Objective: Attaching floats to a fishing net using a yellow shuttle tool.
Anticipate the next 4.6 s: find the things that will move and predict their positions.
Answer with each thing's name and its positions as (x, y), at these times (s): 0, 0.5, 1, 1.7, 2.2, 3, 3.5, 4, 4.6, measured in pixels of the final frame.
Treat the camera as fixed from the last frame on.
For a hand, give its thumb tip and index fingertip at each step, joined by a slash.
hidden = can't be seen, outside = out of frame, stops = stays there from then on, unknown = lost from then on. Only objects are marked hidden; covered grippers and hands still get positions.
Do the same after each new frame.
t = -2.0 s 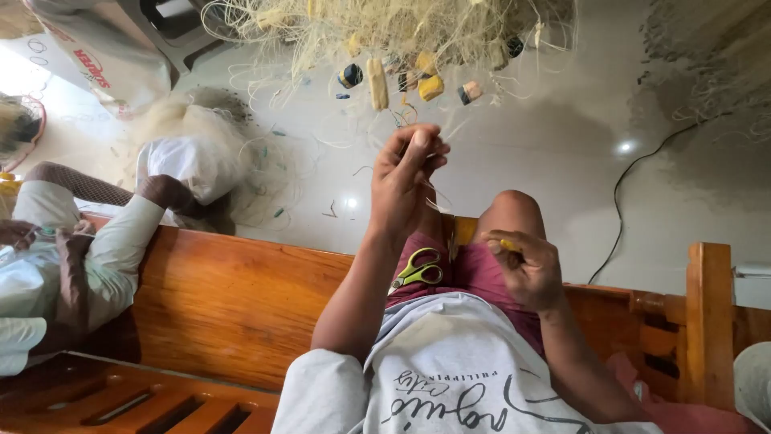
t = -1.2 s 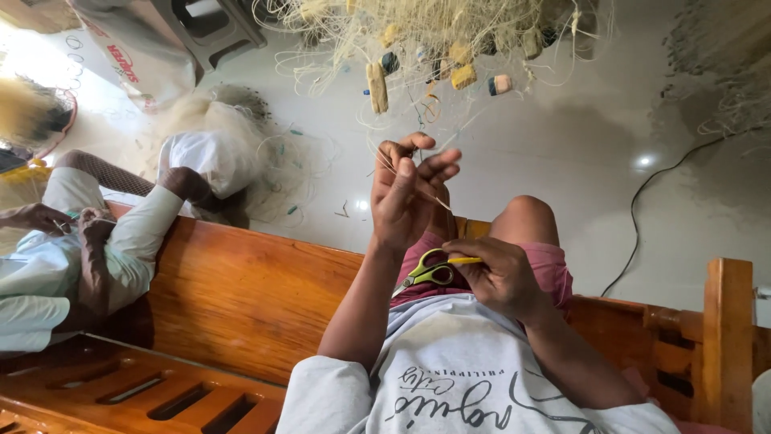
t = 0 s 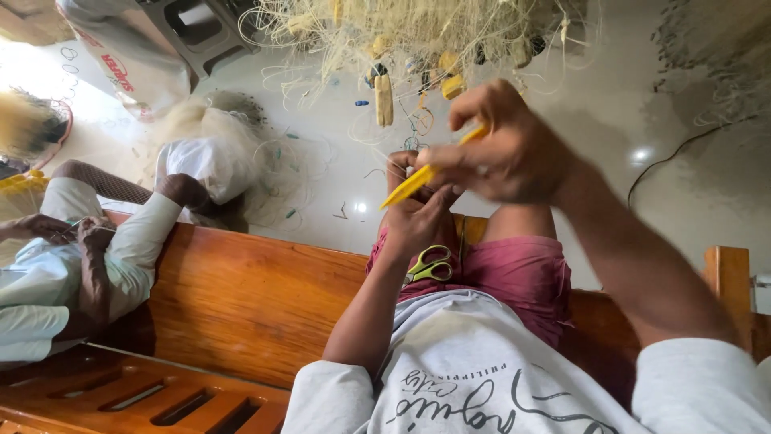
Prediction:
yellow netting shuttle: (436, 166) (460, 339) (463, 160) (457, 174) (437, 257) (451, 279) (464, 295) (467, 301) (528, 132)
pale nylon fishing net: (416, 36) (411, 39) (413, 43) (426, 43) (422, 51) (412, 56) (421, 59) (430, 54) (440, 38)
left hand: (450, 186)/(421, 171) (404, 169)/(402, 165) (398, 174)/(393, 163) (414, 161)/(397, 160) (411, 170)/(388, 169) (418, 186)/(400, 181) (428, 194)/(409, 166) (457, 202)/(450, 185) (417, 148)/(436, 159)
right hand: (433, 181)/(423, 160) (486, 329)/(469, 329) (469, 158)/(458, 152) (445, 185)/(443, 173) (429, 253)/(417, 244) (437, 276)/(424, 270) (444, 291)/(427, 285) (459, 312)/(435, 276) (488, 139)/(494, 122)

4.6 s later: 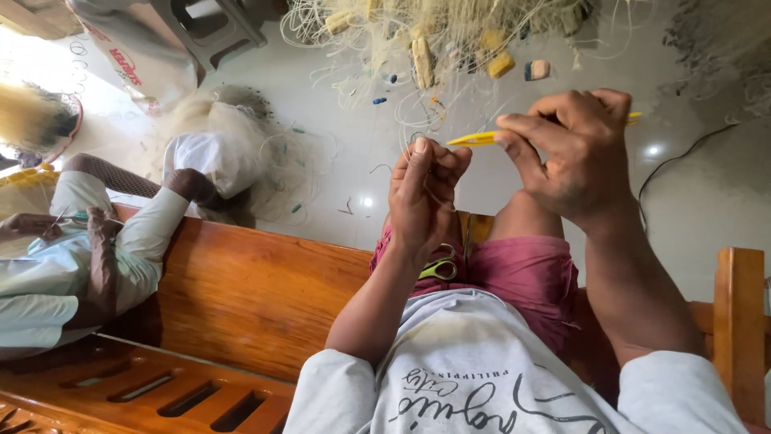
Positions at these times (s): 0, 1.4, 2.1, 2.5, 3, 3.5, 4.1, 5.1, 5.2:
yellow netting shuttle: (536, 129) (449, 250) (401, 313) (377, 320) (449, 160) (405, 172) (402, 394) (473, 83) (472, 94)
pale nylon fishing net: (446, 31) (427, 41) (420, 41) (410, 26) (402, 23) (421, 30) (418, 39) (430, 26) (430, 21)
left hand: (421, 144)/(441, 156) (402, 154)/(431, 142) (360, 192)/(369, 195) (355, 179)/(365, 181) (386, 166)/(379, 159) (423, 177)/(419, 163) (385, 177)/(386, 174) (411, 172)/(378, 153) (404, 176)/(373, 151)
right hand: (495, 136)/(501, 119) (462, 263)/(450, 258) (415, 310)/(400, 306) (391, 318)/(373, 312) (460, 165)/(460, 156) (415, 175)/(414, 156) (409, 374)/(397, 369) (466, 100)/(434, 122) (460, 128)/(433, 141)

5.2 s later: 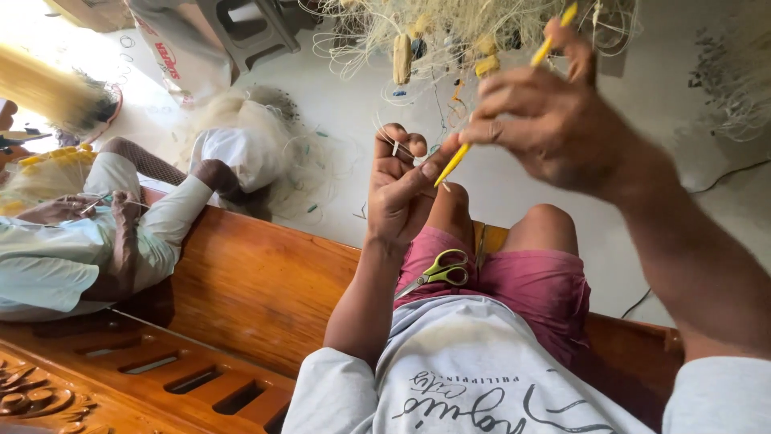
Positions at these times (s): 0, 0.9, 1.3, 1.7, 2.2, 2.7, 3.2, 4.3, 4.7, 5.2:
yellow netting shuttle: (504, 96) (523, 346) (619, 327) (638, 282) (559, 346) (499, 139) (438, 165) (534, 238) (567, 238) (693, 215)
tan oblong float: (401, 58) (401, 58) (401, 58) (401, 58) (401, 58) (401, 58) (401, 58) (401, 58) (470, 65) (419, 119)
pale nylon fishing net: (470, 27) (455, 54) (448, 60) (436, 52) (443, 49) (460, 48) (471, 47) (479, 35) (471, 24) (469, 33)
left hand: (431, 170)/(404, 144) (416, 192)/(391, 183) (406, 192)/(384, 188) (409, 191)/(388, 183) (427, 185)/(389, 176) (382, 160)/(381, 168) (400, 167)/(402, 173) (478, 163)/(470, 138) (448, 67)/(483, 74) (411, 132)/(422, 113)
right hand: (489, 129)/(463, 138) (537, 361)/(527, 356) (618, 335)/(642, 324) (725, 345)/(667, 322) (556, 354)/(531, 321) (467, 151)/(463, 150) (438, 192)/(453, 143) (525, 261)/(513, 253) (563, 254)/(547, 252) (697, 216)/(674, 219)

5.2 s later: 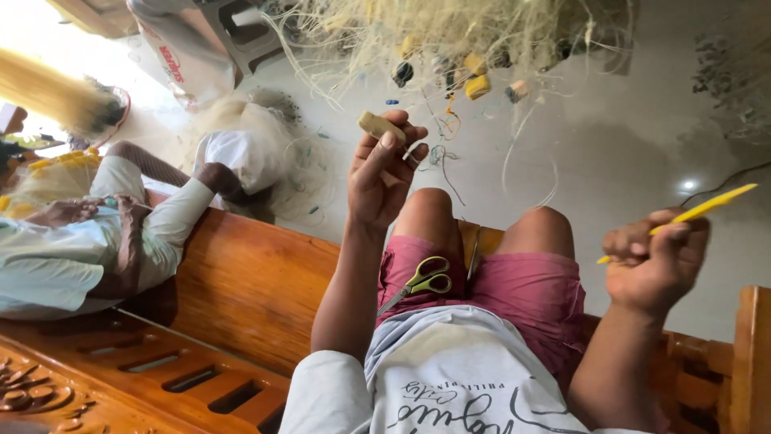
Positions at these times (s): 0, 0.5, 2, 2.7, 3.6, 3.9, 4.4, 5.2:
yellow netting shuttle: (678, 219) (681, 220) (610, 214) (582, 218) (547, 218) (535, 220) (502, 234) (490, 239)
tan oblong float: (381, 128) (386, 161) (329, 163) (379, 164) (354, 141) (359, 141) (354, 139) (352, 125)
pale nylon fishing net: (446, 39) (442, 46) (436, 52) (441, 48) (438, 55) (440, 56) (443, 58) (440, 50)
left hand: (391, 138)/(402, 118) (386, 175)/(398, 159) (356, 183)/(351, 158) (413, 180)/(415, 170) (391, 189)/(381, 172) (416, 187)/(390, 159) (441, 155)/(429, 144) (439, 143)/(431, 132)
right hand: (681, 221)/(660, 223) (692, 216)/(669, 219) (612, 216)/(594, 217) (584, 223)/(566, 218) (543, 234)/(525, 229) (530, 235)/(512, 231) (498, 252)/(481, 247) (486, 254)/(472, 250)

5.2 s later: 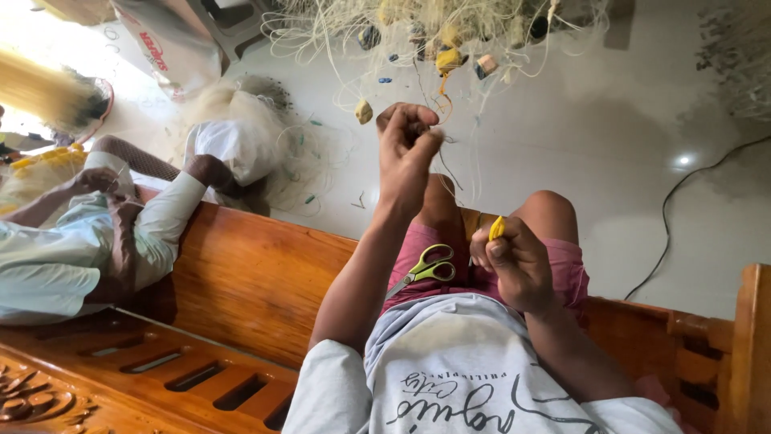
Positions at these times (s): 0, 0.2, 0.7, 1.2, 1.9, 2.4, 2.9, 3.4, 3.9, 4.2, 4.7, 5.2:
yellow netting shuttle: (496, 231) (519, 214) (463, 233) (490, 192) (458, 193) (506, 213) (464, 235) (462, 204) (485, 172) (589, 171) (626, 242) (484, 235)
left hand: (441, 131)/(431, 120) (417, 147)/(426, 128) (426, 124)/(408, 129) (402, 163)/(401, 145) (412, 149)/(408, 140) (419, 161)/(416, 140) (419, 164)/(413, 148) (433, 178)/(427, 160) (426, 161)/(428, 147) (390, 152)/(388, 149) (400, 171)/(382, 163) (408, 179)/(385, 163)
right hand: (493, 247)/(478, 243) (515, 232)/(498, 231) (467, 243)/(457, 239) (489, 208)/(477, 197) (443, 191)/(439, 164) (514, 219)/(498, 209) (470, 220)/(458, 209) (471, 192)/(484, 162) (496, 177)/(489, 158) (614, 184)/(603, 157) (686, 265)/(676, 237) (483, 244)/(464, 227)

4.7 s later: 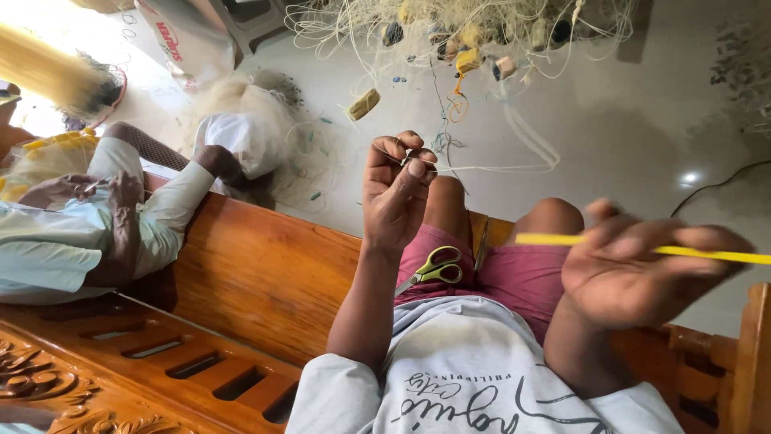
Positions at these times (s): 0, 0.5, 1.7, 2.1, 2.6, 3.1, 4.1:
yellow netting shuttle: (644, 247) (499, 236) (467, 137) (665, 215) (486, 139) (567, 117) (500, 114)
left hand: (419, 168)/(401, 160) (425, 177)/(403, 160) (465, 182)/(450, 180) (423, 178)/(408, 173) (410, 179)/(402, 170) (360, 161)/(360, 156) (365, 168)/(370, 166)
right hand: (705, 272)/(697, 244) (498, 244)/(479, 226) (454, 138)/(459, 124) (669, 217)/(667, 216) (500, 99)/(442, 125) (563, 74)/(530, 85) (490, 68)/(473, 76)

